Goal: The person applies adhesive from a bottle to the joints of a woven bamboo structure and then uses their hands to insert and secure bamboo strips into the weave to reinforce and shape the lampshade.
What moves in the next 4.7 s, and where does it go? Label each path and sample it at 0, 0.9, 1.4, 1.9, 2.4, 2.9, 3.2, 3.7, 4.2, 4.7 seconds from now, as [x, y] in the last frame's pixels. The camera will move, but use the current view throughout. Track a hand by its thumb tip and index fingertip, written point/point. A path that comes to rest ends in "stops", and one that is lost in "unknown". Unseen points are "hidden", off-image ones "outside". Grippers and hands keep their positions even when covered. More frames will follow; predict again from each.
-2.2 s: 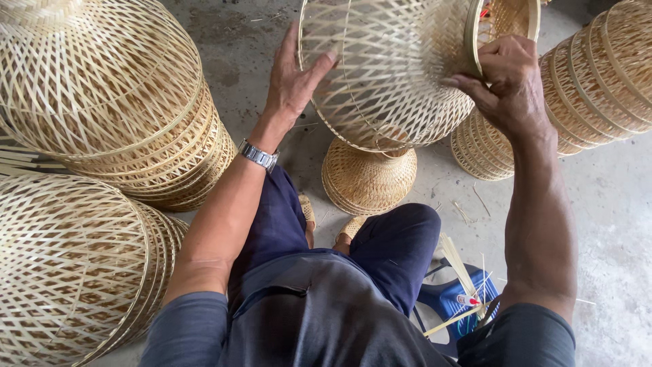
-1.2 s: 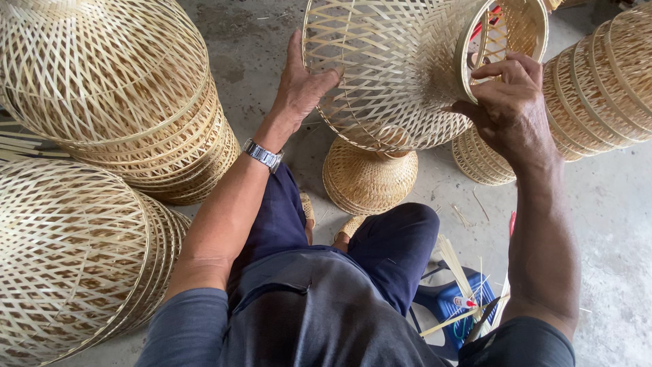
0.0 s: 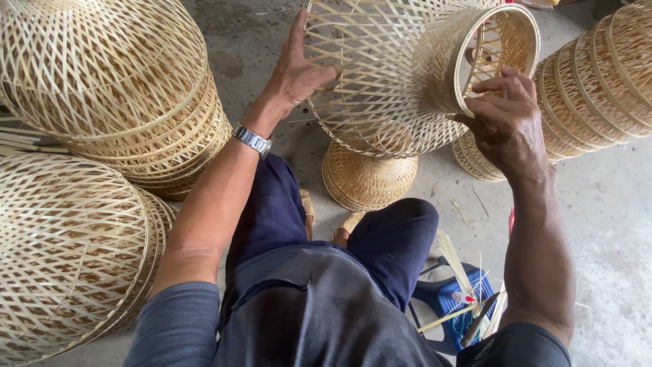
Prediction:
woven bamboo lampshade: [410, 65] [403, 61] [422, 63] [424, 64] [424, 65] [425, 64] [421, 66] [416, 69] [415, 69] [412, 64]
left hand: [334, 75]/[300, 10] [326, 79]/[288, 3] [337, 68]/[285, 4] [354, 69]/outside [349, 73]/outside [350, 72]/outside [346, 64]/outside [344, 71]/outside [309, 41]/[314, 54] [346, 67]/[334, 43]
right hand: [451, 116]/[463, 107] [451, 113]/[459, 102] [451, 116]/[464, 110] [445, 119]/[460, 112] [439, 125]/[453, 112] [445, 123]/[459, 114] [443, 125]/[455, 111] [439, 132]/[455, 120] [463, 130]/[469, 115] [478, 73]/[483, 84]

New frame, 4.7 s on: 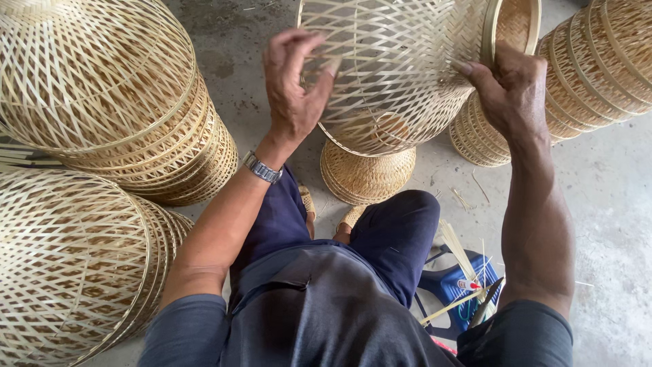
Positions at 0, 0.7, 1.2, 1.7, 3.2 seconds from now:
left hand: [337, 62]/[323, 38] [348, 96]/[347, 73] [342, 72]/[302, 13] [336, 62]/[297, 6] [327, 59]/outside
right hand: [469, 62]/[475, 72] [468, 54]/[484, 63] [469, 46]/[488, 50] [452, 54]/[484, 52] [442, 63]/[483, 66]

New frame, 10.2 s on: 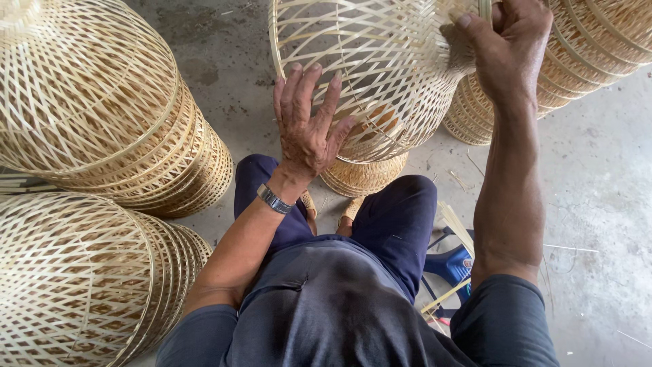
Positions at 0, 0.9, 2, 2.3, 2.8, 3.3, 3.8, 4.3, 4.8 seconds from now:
woven bamboo lampshade: [375, 61] [376, 57] [381, 56] [381, 57] [379, 57] [374, 47] [366, 48] [378, 56] [366, 71]
left hand: [357, 121]/[338, 79] [370, 112]/[357, 65] [335, 79]/[324, 57] [333, 77]/[317, 64] [268, 64]/[265, 44] [271, 65]/[284, 63] [268, 37]/[276, 37] [274, 54]/[295, 52] [289, 59]/[314, 74]
right hand: [465, 13]/[473, 19] [473, 30]/[482, 5] [470, 51]/[492, 25] [466, 54]/[492, 28] [460, 58]/[479, 33] [451, 64]/[446, 72] [422, 91]/[419, 99] [458, 72]/[445, 91] [449, 75]/[438, 92]

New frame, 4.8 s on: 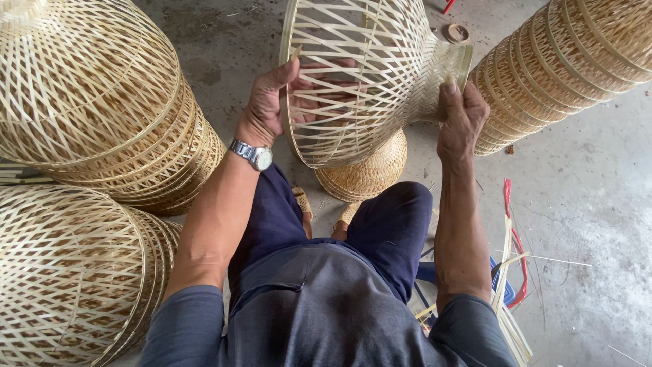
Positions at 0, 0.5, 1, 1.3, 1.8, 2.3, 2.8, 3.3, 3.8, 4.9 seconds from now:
woven bamboo lampshade: [369, 73] [369, 74] [380, 59] [374, 57] [374, 60] [373, 64] [376, 56] [350, 52] stops
left hand: [291, 59]/[316, 75] [283, 60]/[331, 64] [273, 54]/[306, 48] [272, 47]/[284, 50] [261, 60]/[285, 55] [265, 81]/[281, 78] [248, 10]/[264, 14] outside outside outside/[295, 13]
right hand: [453, 80]/[441, 96] [452, 80]/[441, 92] [463, 83]/[453, 98] [436, 91]/[438, 105] [443, 74]/[444, 92] [453, 39]/[455, 63] [464, 70]/[462, 79] [388, 71]/[390, 54] [426, 49]/[416, 44] [384, 66]/[393, 51]

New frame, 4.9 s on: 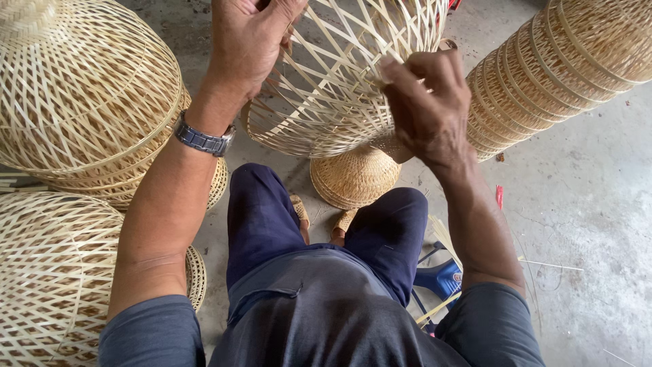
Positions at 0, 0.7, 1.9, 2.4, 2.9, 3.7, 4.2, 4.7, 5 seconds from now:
woven bamboo lampshade: [351, 67] [354, 65] [370, 52] [368, 66] [369, 68] [380, 66] [381, 66] [371, 65] [369, 69]
left hand: outside/[297, 29] outside/[290, 20] [257, 72]/[268, 62] [264, 45]/[285, 55] [302, 78]/[272, 46] [331, 95]/[288, 27] [325, 92]/[274, 23] [279, 67]/[289, 74] [272, 40]/[288, 47]
right hand: [381, 79]/[390, 65] [380, 106]/[388, 100] [469, 81]/[458, 78] [452, 98]/[433, 111] [437, 88]/[429, 104] [427, 95]/[419, 105] [431, 102]/[423, 114] [430, 107]/[424, 120] [422, 114]/[414, 122]

